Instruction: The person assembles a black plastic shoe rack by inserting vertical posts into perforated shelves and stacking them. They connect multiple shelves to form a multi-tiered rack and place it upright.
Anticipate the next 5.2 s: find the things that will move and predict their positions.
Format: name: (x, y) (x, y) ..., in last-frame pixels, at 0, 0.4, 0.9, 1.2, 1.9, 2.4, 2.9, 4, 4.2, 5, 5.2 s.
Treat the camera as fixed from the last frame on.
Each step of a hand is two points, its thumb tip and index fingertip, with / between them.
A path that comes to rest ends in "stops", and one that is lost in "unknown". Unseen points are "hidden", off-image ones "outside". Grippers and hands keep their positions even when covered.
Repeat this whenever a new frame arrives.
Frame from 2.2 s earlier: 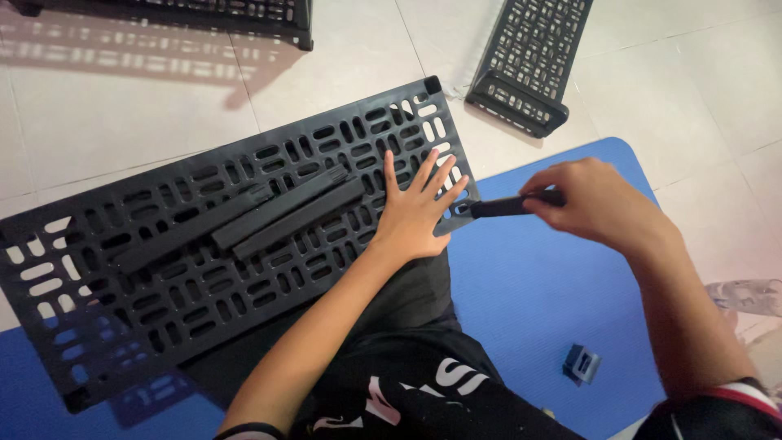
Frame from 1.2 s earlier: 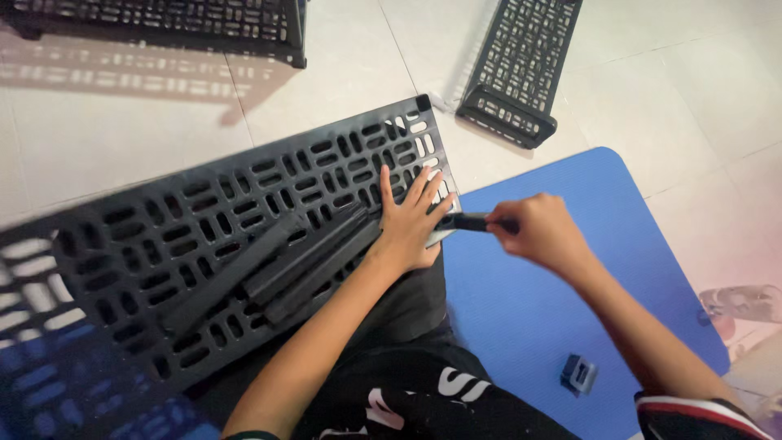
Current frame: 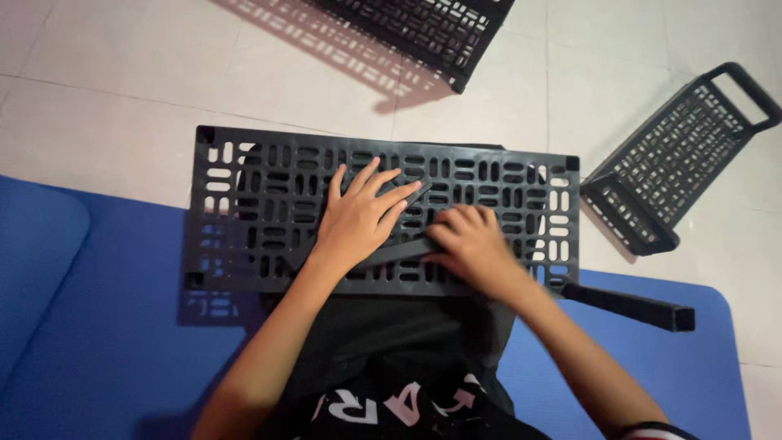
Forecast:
black perforated shelf: (385, 218) (383, 232) (376, 240) (364, 250) (349, 259) (356, 261) (373, 254) (387, 227) (387, 227) (409, 219) (409, 219)
black plastic post: (397, 253) (643, 195) (640, 186) (620, 174) (583, 175) (577, 171) (585, 153) (585, 153) (585, 153) hidden hidden
black plastic post: (397, 205) (409, 208) (403, 217) (403, 217) (399, 227) (404, 223) (407, 213) (309, 94) (235, 85) (207, 105) (203, 106)
black plastic post: (312, 248) hidden hidden hidden hidden hidden (344, 226) (194, 289) (188, 300) (186, 315) (184, 324)
left hand: (404, 209)/(415, 183) (420, 226)/(421, 180) (411, 231)/(415, 187) (411, 234)/(416, 190) (420, 269)/(418, 197) (424, 269)/(424, 196) (411, 224)/(410, 188) (159, 262)/(176, 227) (148, 293)/(159, 245) (144, 289)/(143, 259) (145, 298)/(151, 256)
right hand: (430, 261)/(431, 232) (669, 228)/(680, 189) (663, 203)/(659, 176) (651, 145)/(666, 136) (618, 126)/(615, 150) (609, 118)/(615, 138) (694, 148)/(699, 98) (302, 139)/(312, 108) (220, 118)/(220, 89) (213, 149)/(212, 128) (208, 150)/(211, 137)

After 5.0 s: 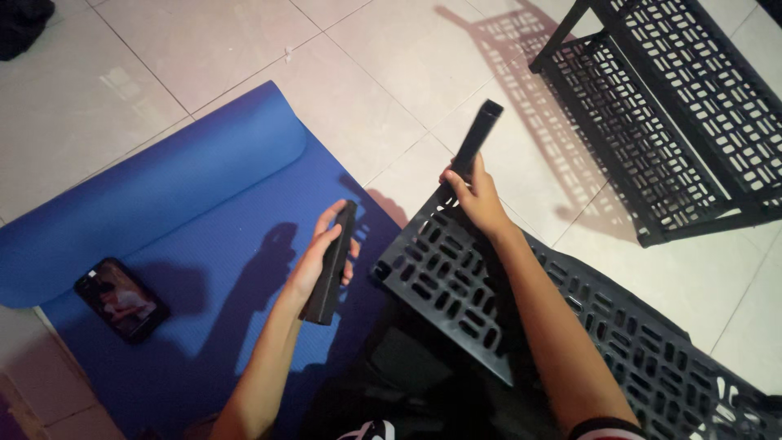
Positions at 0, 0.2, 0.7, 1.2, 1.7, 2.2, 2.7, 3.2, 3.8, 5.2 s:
black perforated shelf: (556, 336) (556, 335) (558, 327) (550, 309) (551, 313) (554, 319) (580, 336) (576, 334) (592, 338) (575, 320)
black plastic post: (473, 144) (470, 143) (463, 141) (462, 134) (462, 134) (462, 134) (497, 147) (624, 126) (617, 195) (457, 252)
black plastic post: (330, 263) (329, 270) (332, 249) (358, 243) (401, 220) (365, 253) (366, 259) (460, 170) (528, 129) (522, 184)
left hand: (336, 229)/(343, 207) (337, 237)/(356, 211) (342, 212)/(372, 200) (361, 235)/(371, 232) (387, 292)/(373, 239) (391, 273)/(388, 254) (414, 277)/(395, 238) (465, 222)/(470, 183) (485, 221)/(492, 177) (501, 183)/(494, 193)
right hand: (447, 172)/(455, 158) (445, 170)/(448, 162) (441, 173)/(466, 137) (357, 261)/(355, 216) (383, 229)/(387, 217) (366, 276)/(362, 252) (461, 334)/(469, 295) outside outside outside

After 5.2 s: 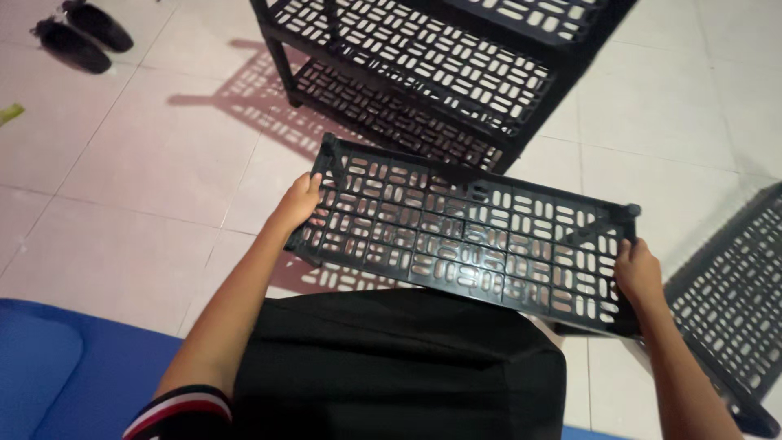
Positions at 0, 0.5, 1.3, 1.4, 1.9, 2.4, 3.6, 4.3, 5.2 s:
black perforated shelf: (462, 235) (465, 228) (458, 226) (454, 219) (453, 216) (451, 243) (454, 286) (443, 286) (444, 276)
black plastic post: (599, 229) (580, 223) (571, 219) (567, 218) (562, 213) (566, 237) (584, 269) hidden (571, 269)
black plastic post: (580, 330) (567, 317) (561, 313) (557, 309) (555, 300) hidden hidden hidden hidden
black plastic post: (336, 165) (342, 165) (337, 162) (334, 156) (331, 160) (328, 173) (332, 212) hidden (322, 200)
left hand: (319, 176)/(325, 186) (337, 177)/(307, 171) (317, 191)/(308, 187) (317, 194)/(307, 183) (312, 200)/(303, 184) (320, 109)/(319, 115) (323, 147)/(329, 170) (309, 141)/(317, 164) (331, 178)/(318, 176)
right hand: (624, 239)/(628, 251) (607, 246)/(632, 256) (590, 260)/(608, 273) (585, 253)/(606, 266) (579, 250)/(600, 260) (585, 284)/(605, 298) (640, 218)/(622, 245) (611, 211)/(614, 220) (611, 220)/(605, 242)

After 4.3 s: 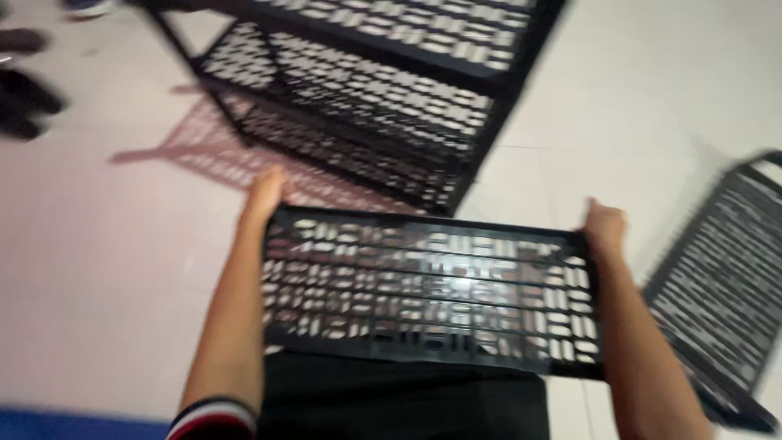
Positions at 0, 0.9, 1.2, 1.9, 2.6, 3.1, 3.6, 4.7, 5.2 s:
black perforated shelf: (430, 291) (423, 285) (418, 274) (444, 224) (448, 256) (437, 278) (424, 238) (457, 241) (453, 232)
black plastic post: hidden (549, 263) (545, 253) (720, 163) (768, 263) (754, 289) (674, 275) (627, 279) (598, 286)
black plastic post: hidden hidden hidden (583, 211) (631, 160) (636, 163) (608, 170) (595, 197) (590, 196)
black plastic post: hidden hidden hidden (255, 167) (250, 128) (231, 156) (272, 107) (351, 154) (355, 148)
black plastic post: hidden (295, 219) (292, 216) (198, 106) (198, 179) (186, 264) (227, 159) (298, 212) (309, 224)
left hand: (279, 160)/(290, 183) (305, 195)/(293, 194) (283, 197)/(289, 221) (139, 151)/(221, 133) (230, 163)/(244, 171) (274, 202)/(285, 198) (260, 177)/(277, 185) (281, 226)/(299, 222) (297, 233)/(300, 245)
right hand: (586, 198)/(591, 206) (586, 207)/(584, 229) (580, 232)/(587, 253) (678, 222)/(618, 220) (655, 246)/(649, 246) (668, 239)/(639, 262) (591, 247)/(586, 249) (630, 303)/(594, 285) (586, 297)/(574, 293)

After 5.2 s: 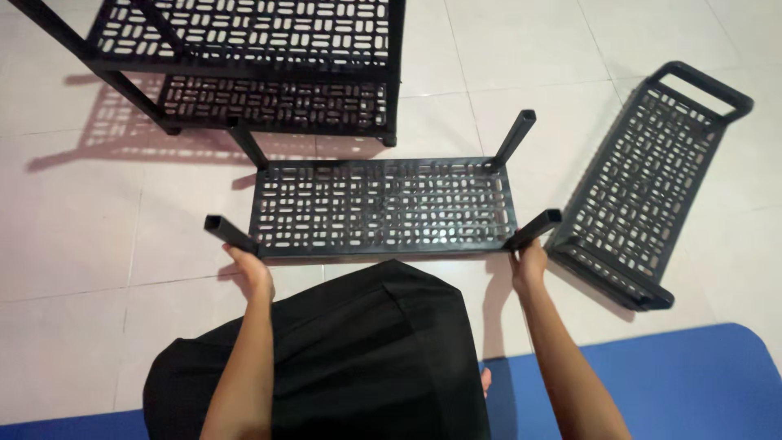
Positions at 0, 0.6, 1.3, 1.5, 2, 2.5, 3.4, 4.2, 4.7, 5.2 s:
black perforated shelf: (384, 208) (333, 235) stops
black shelf with handles: (645, 186) (658, 191) outside (729, 157) (439, 165) (395, 162) (388, 154) (394, 151) (412, 148) (407, 146)
black plastic post: (534, 229) (515, 218) (515, 218) (515, 218) (515, 218) (515, 218) (515, 218) (515, 218) (541, 222) (547, 219)
black plastic post: (513, 138) (498, 134) stops
black plastic post: (248, 143) (264, 126) stops
black plastic post: (232, 235) (244, 220) (228, 220) (228, 220) (228, 220) (228, 220) (240, 213) (256, 205) (273, 211) (273, 211)
left hand: (227, 245)/(238, 255) (221, 205)/(239, 206) (361, 152)/(363, 150) (372, 109)/(346, 74) (197, 90)/(207, 101) (205, 134)/(202, 116) (251, 202)/(234, 192) (259, 207)/(214, 197) (475, 224)/(501, 183) (494, 193)/(542, 181)
right hand: (535, 236)/(523, 235) (670, 242)/(659, 242) (696, 293)/(695, 308) (707, 318)/(697, 340) (704, 123)/(680, 170) (576, 104)/(566, 130) (576, 183)/(579, 174) (571, 215)/(600, 177) (542, 216)/(551, 204) (533, 213)/(545, 197)

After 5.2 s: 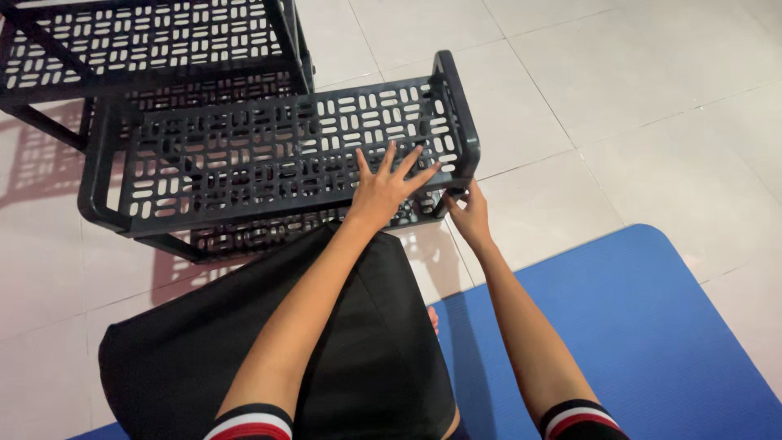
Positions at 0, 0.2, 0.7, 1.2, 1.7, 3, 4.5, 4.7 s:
black perforated shelf: (305, 226) (305, 226) (305, 226) (321, 220) (408, 170) (480, 174) (433, 183) (427, 180)
black shelf with handles: (283, 153) (287, 155) (275, 154) (301, 158) (417, 106) (529, 114) (460, 113) (446, 119)
black plastic post: (445, 203) (451, 203) (438, 204) (440, 201) (493, 143) (546, 268) (519, 201) (519, 187)
black plastic post: (426, 116) (426, 116) (426, 116) (417, 111) (471, 57) (522, 44) (545, 103) (525, 105)
black plastic post: (169, 153) (169, 153) (169, 153) (183, 168) (310, 141) (452, 49) hidden hidden
black plastic post: (169, 246) (169, 246) (169, 246) hidden hidden hidden (329, 169) (318, 172)
left hand: (396, 183)/(436, 164) (395, 187)/(440, 169) (398, 210)/(424, 164) (146, 220)/(97, 214) (362, 210)/(318, 175) (397, 235)/(406, 215) (305, 179)/(305, 157) (316, 181)/(309, 162)
right hand: (445, 195)/(454, 177) (449, 195)/(457, 177) (431, 200)/(464, 171) (465, 168)/(500, 159) (370, 149)/(373, 131) (569, 208)/(573, 216) (469, 185)/(455, 128) (345, 116)/(361, 82)

